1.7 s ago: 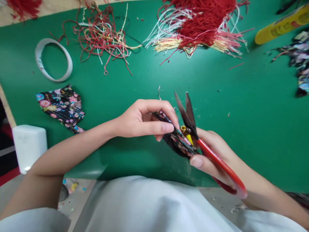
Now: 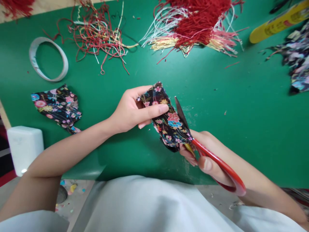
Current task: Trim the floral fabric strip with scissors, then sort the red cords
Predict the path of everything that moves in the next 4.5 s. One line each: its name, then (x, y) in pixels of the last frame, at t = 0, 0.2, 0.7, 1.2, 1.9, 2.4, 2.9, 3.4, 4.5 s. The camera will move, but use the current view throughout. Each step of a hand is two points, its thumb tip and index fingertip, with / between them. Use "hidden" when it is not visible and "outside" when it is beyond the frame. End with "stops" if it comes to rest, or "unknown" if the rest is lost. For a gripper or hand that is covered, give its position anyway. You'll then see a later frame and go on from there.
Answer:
black floral fabric strip: (168, 120) (168, 120) (168, 120) (167, 119) (169, 125) (172, 132) (173, 134) (174, 134) (175, 129)
red and yellow handled scissors: (193, 140) (193, 140) (194, 140) (192, 139) (193, 140) (191, 142) (191, 141) (190, 139) (197, 131)
left hand: (172, 108)/(160, 108) (172, 107)/(160, 108) (172, 107)/(161, 108) (173, 106)/(160, 107) (173, 106)/(162, 114) (183, 121)/(169, 127) (187, 116)/(167, 132) (186, 120)/(166, 129) (169, 110)/(165, 121)
right hand: (202, 161)/(186, 153) (202, 164)/(191, 158) (202, 163)/(197, 160) (190, 156)/(191, 155) (203, 163)/(183, 155) (205, 170)/(174, 152) (200, 163)/(170, 150) (201, 161)/(171, 151) (195, 151)/(187, 148)

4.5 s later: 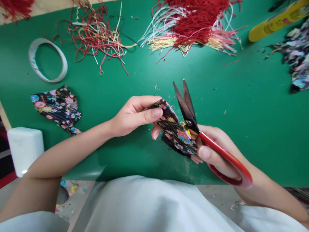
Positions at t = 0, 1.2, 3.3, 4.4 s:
black floral fabric strip: (174, 129) (169, 129) (157, 105) (156, 103)
red and yellow handled scissors: (196, 130) (191, 134) (195, 141) (199, 133)
left hand: (168, 109)/(165, 121) (177, 121)/(169, 113) (171, 114)/(161, 119) (170, 115)/(162, 114)
right hand: (194, 150)/(186, 148) (168, 149)/(185, 140) (207, 178)/(188, 154) (241, 164)/(191, 153)

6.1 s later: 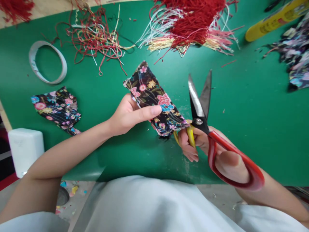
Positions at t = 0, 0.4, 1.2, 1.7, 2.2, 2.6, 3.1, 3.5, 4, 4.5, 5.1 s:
black floral fabric strip: (154, 100) (161, 108) (147, 91) (147, 89) (148, 89) (147, 88) (147, 88) (149, 88) (148, 88) (147, 88) (153, 94)
red and yellow handled scissors: hidden (222, 120) (193, 135) (195, 140) (193, 137) (192, 135) (193, 135) (192, 135) (192, 136) (191, 131) (205, 126)
left hand: (163, 108)/(162, 109) (175, 125)/(172, 120) (169, 116)/(162, 118) (167, 114)/(160, 119) (164, 113)/(156, 120) (167, 111)/(157, 119) (167, 110)/(154, 119) (167, 110)/(155, 120) (168, 110)/(157, 120) (167, 110)/(156, 120) (170, 117)/(161, 123)

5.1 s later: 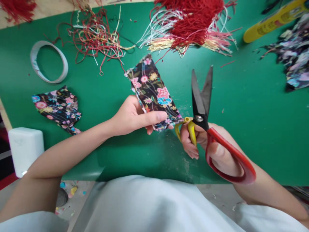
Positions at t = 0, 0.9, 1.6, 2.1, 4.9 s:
black floral fabric strip: (154, 93) (161, 117) (153, 138) (159, 132) (145, 106)
red and yellow handled scissors: (204, 125) (195, 131) (196, 126) (219, 117) hidden
right hand: (208, 148)/(189, 146) (165, 142)/(180, 141) (167, 141)/(176, 136) (179, 128)/(190, 131) unknown

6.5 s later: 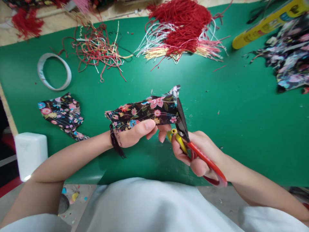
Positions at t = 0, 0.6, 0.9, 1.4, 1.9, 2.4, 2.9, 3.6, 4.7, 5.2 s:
black floral fabric strip: (143, 111) (144, 112) (144, 112) (144, 111) (144, 111) (144, 110) (153, 131) (156, 131) (149, 121) (150, 121)
red and yellow handled scissors: (187, 139) (186, 138) (186, 138) (187, 138) (192, 134) (203, 127) (207, 118) (208, 129) (190, 141) (190, 141)
left hand: (151, 120)/(172, 136) (151, 122)/(168, 138) (152, 121)/(165, 140) unknown
right hand: (199, 179)/(183, 156) (194, 168)/(182, 155) (192, 167)/(184, 156) (207, 162)/(181, 156) (197, 156)/(184, 153) (217, 149)/(186, 148) (175, 133)/(180, 135) (168, 138)/(182, 141) (193, 169)/(192, 157) (198, 169)/(193, 156)

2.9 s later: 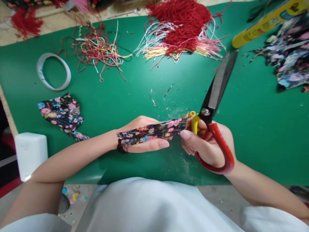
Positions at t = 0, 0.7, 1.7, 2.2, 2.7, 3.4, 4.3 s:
black floral fabric strip: (154, 131) (157, 131) (150, 122) stops
red and yellow handled scissors: (208, 119) (209, 129) (191, 141) stops
left hand: (174, 144)/(159, 145) (174, 144)/(166, 141) (174, 137)/(162, 130) (180, 136)/(164, 131) (178, 138)/(163, 131) (176, 136)/(161, 130) (170, 139)/(162, 131)
right hand: (176, 133)/(181, 135) (169, 138)/(183, 141) (195, 169)/(193, 157) (199, 169)/(194, 156) (199, 169)/(190, 157) (198, 163)/(194, 154) (195, 160)/(196, 160)

